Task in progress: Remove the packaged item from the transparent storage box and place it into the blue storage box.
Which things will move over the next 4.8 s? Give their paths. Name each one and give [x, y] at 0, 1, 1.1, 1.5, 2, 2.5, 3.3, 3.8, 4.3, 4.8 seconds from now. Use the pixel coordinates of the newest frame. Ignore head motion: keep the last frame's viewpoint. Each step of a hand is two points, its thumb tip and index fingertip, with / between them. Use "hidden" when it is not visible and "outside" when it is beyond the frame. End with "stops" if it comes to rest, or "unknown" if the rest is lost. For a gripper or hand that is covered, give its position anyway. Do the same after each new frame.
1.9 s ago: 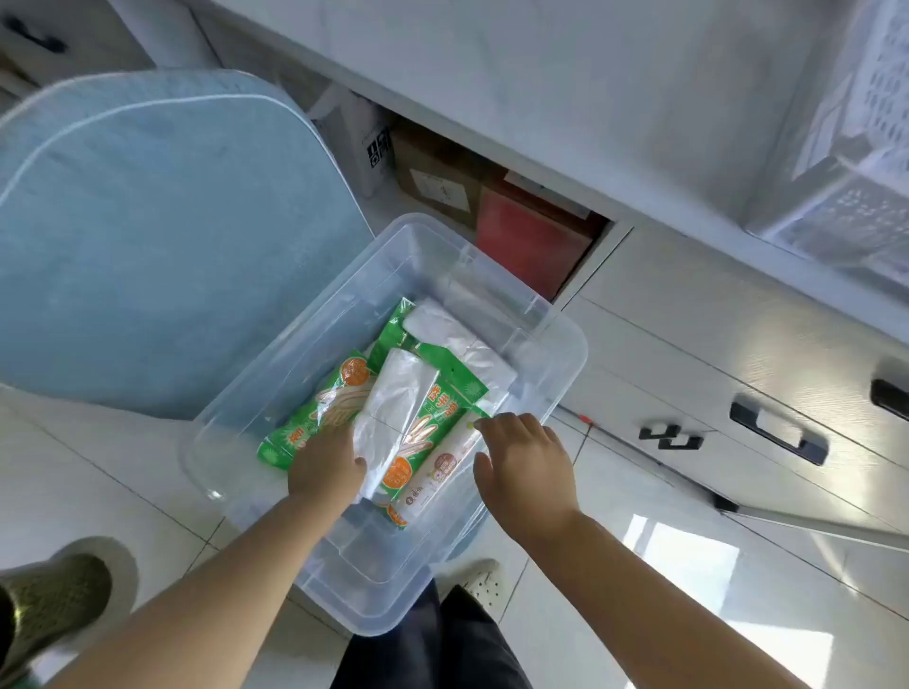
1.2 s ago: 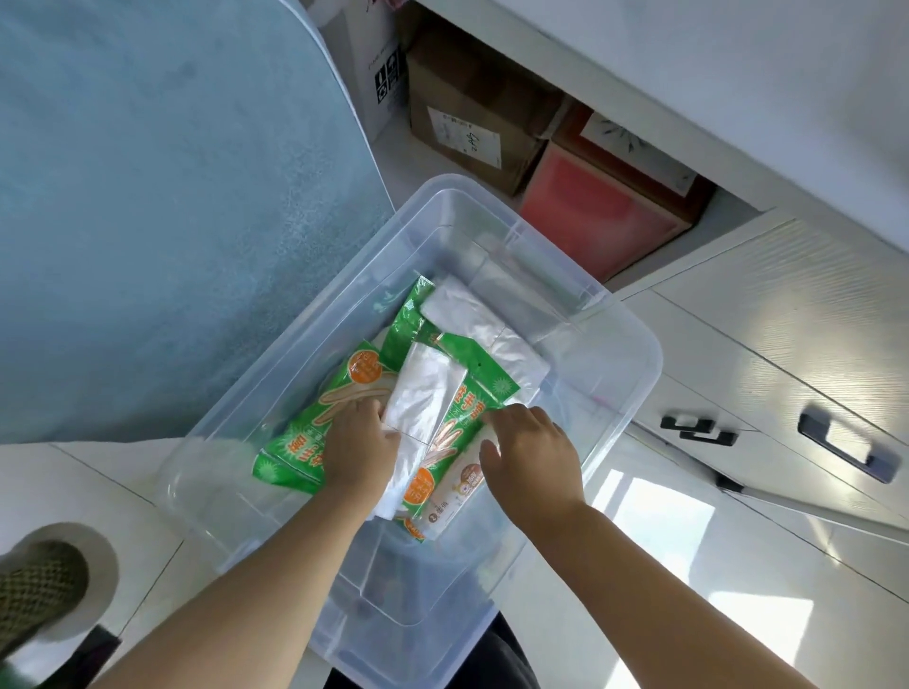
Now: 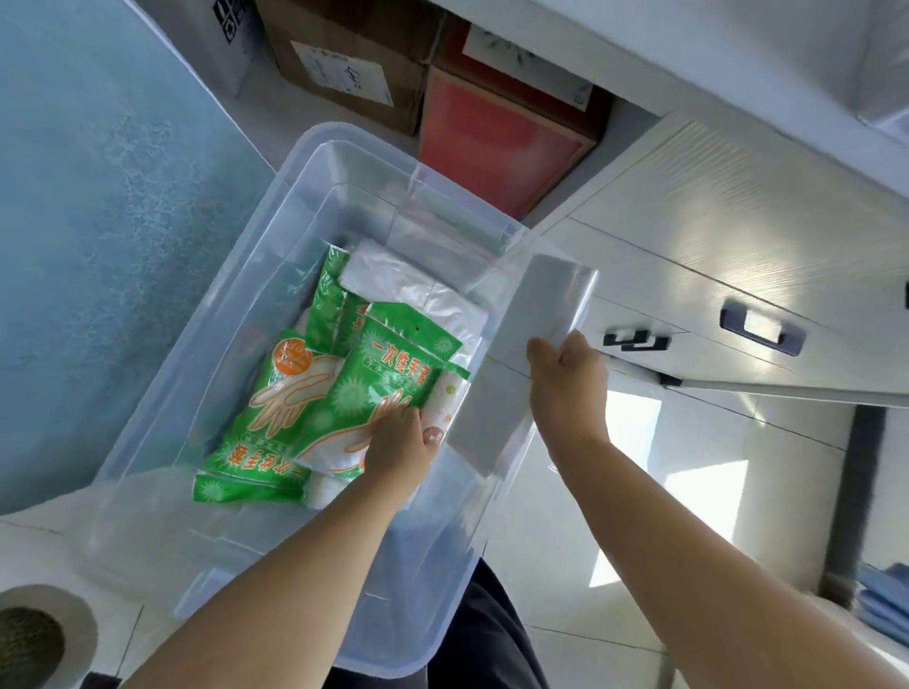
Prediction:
rubber-banded bundle of plastic bags: [520, 365] [747, 410] [820, 429] outside outside outside outside outside outside outside
printed roll of food bags: [438, 415] [612, 424] [728, 448] outside outside outside outside stops
left hand: [432, 430]/[415, 432] [655, 443]/[636, 383] [788, 533]/[763, 429] outside outside outside outside outside outside outside
right hand: [542, 348]/[549, 367] [890, 433]/[880, 468] outside outside outside outside outside outside outside outside

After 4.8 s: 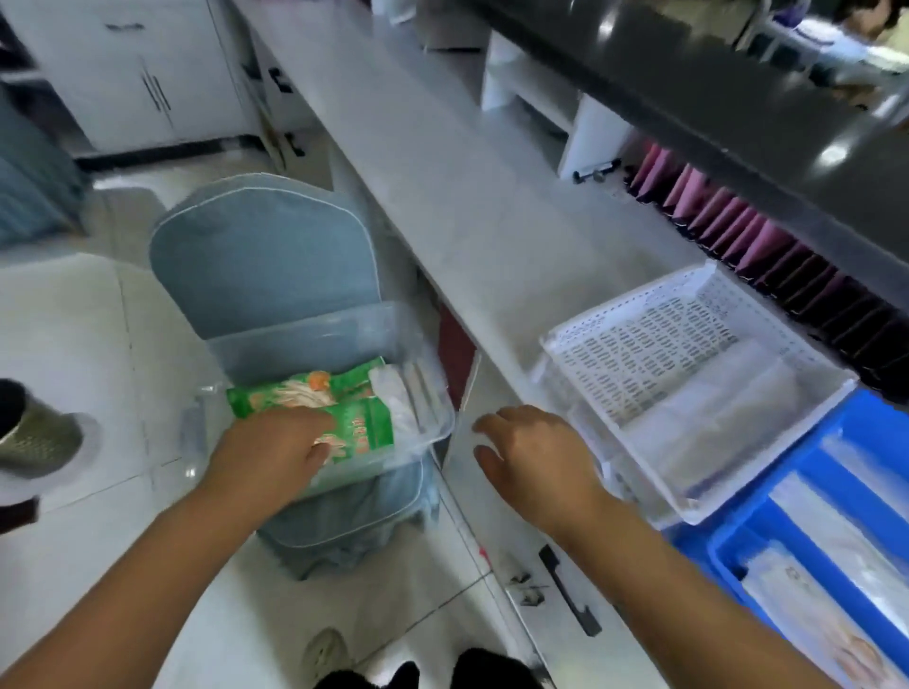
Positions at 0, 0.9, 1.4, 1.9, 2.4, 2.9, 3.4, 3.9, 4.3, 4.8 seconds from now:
green pack of disposable gloves: [348, 429] [348, 429] [312, 429] [301, 409] [181, 396] [169, 394] [119, 359] [199, 363] hidden hidden
green pack of disposable gloves: [281, 393] [281, 393] [281, 393] [281, 393] [267, 397] [267, 389] [216, 306] [236, 359] [438, 391] outside
left hand: [326, 444]/[332, 427] [231, 415]/[236, 417] [265, 418]/[269, 406] [268, 408]/[266, 408] [162, 405]/[158, 412] [147, 401]/[150, 411] [95, 368]/[102, 362] [221, 375]/[224, 362] [418, 417]/[426, 390] [854, 584]/[860, 556]
right hand: [480, 437]/[476, 428] [342, 386]/[337, 387] [333, 404]/[334, 402] [322, 381]/[311, 368] [289, 391]/[268, 370] [274, 381]/[280, 377] [238, 312]/[237, 315] [270, 360]/[269, 357] [462, 398]/[484, 397] [908, 593]/[907, 582]

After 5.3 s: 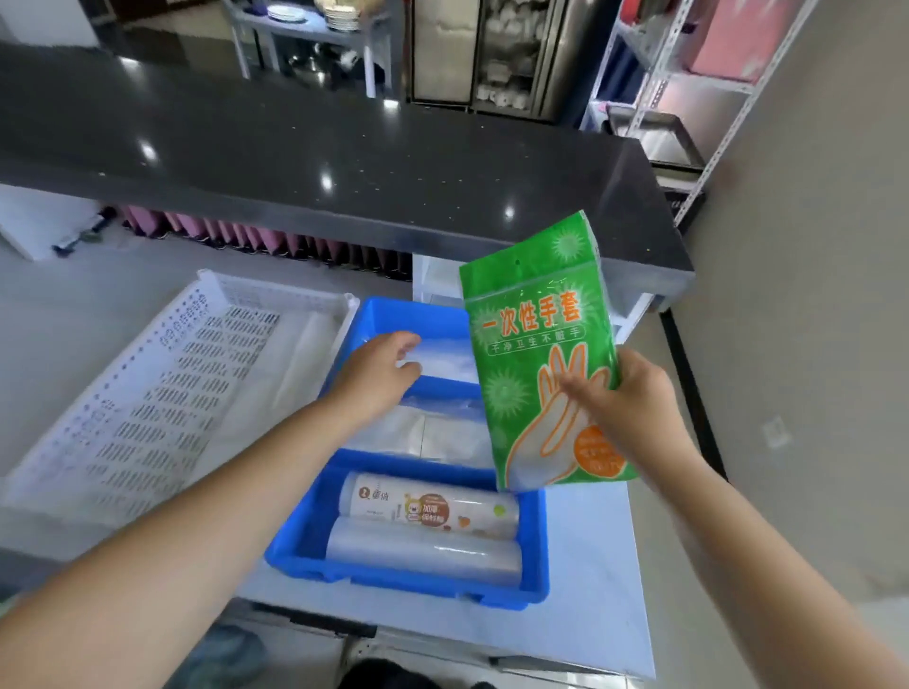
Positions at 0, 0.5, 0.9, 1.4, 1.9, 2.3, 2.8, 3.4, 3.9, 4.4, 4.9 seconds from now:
green pack of disposable gloves: [547, 358] [521, 291] [489, 284] [427, 328] [432, 334] [438, 336] [444, 317] stops
loose stack of clear plastic gloves: [440, 359] [462, 360] [447, 352] [424, 409] [427, 394] [423, 386] [432, 364] [449, 298] [437, 318] [440, 350] [427, 351]
left hand: [413, 360]/[416, 335] [428, 373]/[426, 353] [411, 346]/[414, 344] [366, 448]/[389, 427] [380, 449]/[399, 423] [380, 440]/[391, 415] [375, 394]/[387, 379] [393, 303]/[391, 298] [401, 349]/[406, 293] [398, 338]/[394, 346] [366, 316]/[379, 303]
right hand: [559, 372]/[587, 382] [559, 323]/[592, 314] [537, 317]/[558, 295] [450, 316]/[456, 290] [444, 326]/[449, 287] [442, 318]/[442, 299] [479, 292]/[469, 293] [513, 317]/[509, 314] [508, 342]/[493, 339] [475, 362]/[475, 340] [486, 355]/[484, 342]

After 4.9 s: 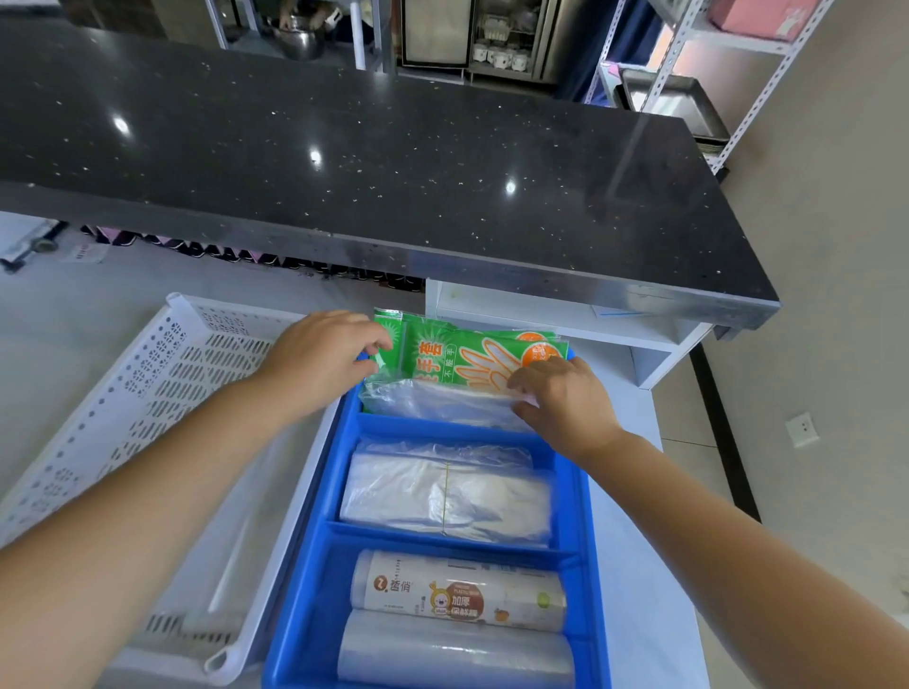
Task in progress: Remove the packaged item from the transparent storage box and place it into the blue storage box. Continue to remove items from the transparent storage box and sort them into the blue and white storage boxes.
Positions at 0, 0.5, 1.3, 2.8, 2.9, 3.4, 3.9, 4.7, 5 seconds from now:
loose stack of clear plastic gloves: [447, 403] [464, 406] stops
left hand: [371, 361]/[386, 343] [355, 391]/[404, 394] outside/[67, 682] outside outside outside outside outside outside
right hand: [517, 401]/[514, 383] [533, 403]/[521, 392] [242, 568]/[251, 561] outside outside outside outside outside outside

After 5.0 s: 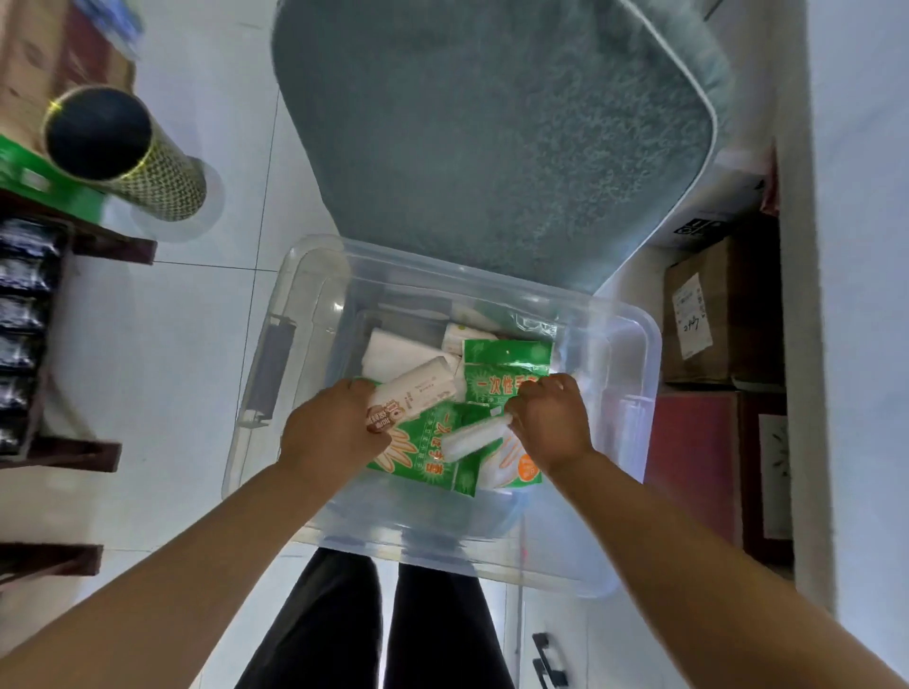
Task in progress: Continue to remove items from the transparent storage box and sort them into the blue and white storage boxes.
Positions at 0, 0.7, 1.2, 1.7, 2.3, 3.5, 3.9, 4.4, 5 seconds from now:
printed roll of food bags: [395, 405] [435, 459] outside hidden outside outside outside outside outside
rubber-banded bundle of plastic bags: [490, 432] outside hidden hidden hidden hidden hidden hidden hidden
left hand: [386, 433]/[376, 398] [412, 567]/[369, 510] outside unknown
right hand: [520, 432]/[518, 429] outside unknown

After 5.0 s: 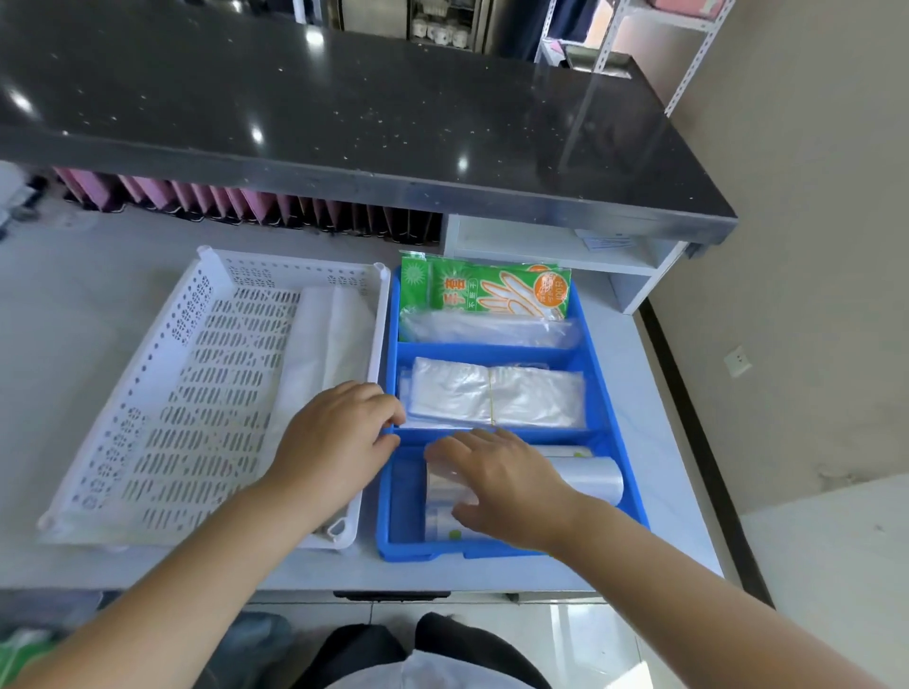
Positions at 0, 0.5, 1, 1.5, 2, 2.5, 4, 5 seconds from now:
rubber-banded bundle of plastic bags: [496, 393] [488, 388] [499, 394] [503, 318] [492, 385] [487, 397] [551, 295] [516, 306]
loose stack of clear plastic bags: hidden hidden hidden hidden hidden hidden [497, 389] [523, 404]
left hand: [391, 431]/[400, 422] [441, 392]/[454, 372] [464, 394]/[469, 365] [444, 311]/[442, 306] [419, 320]/[435, 308] [457, 387]/[463, 367] [446, 333]/[446, 316] [504, 401]/[508, 391]
right hand: [463, 499]/[438, 455] [506, 408]/[506, 379] [523, 397]/[519, 368] [530, 316]/[535, 307] [539, 382]/[540, 376] [516, 388]/[505, 365] [565, 313]/[585, 311] [534, 320]/[550, 314]

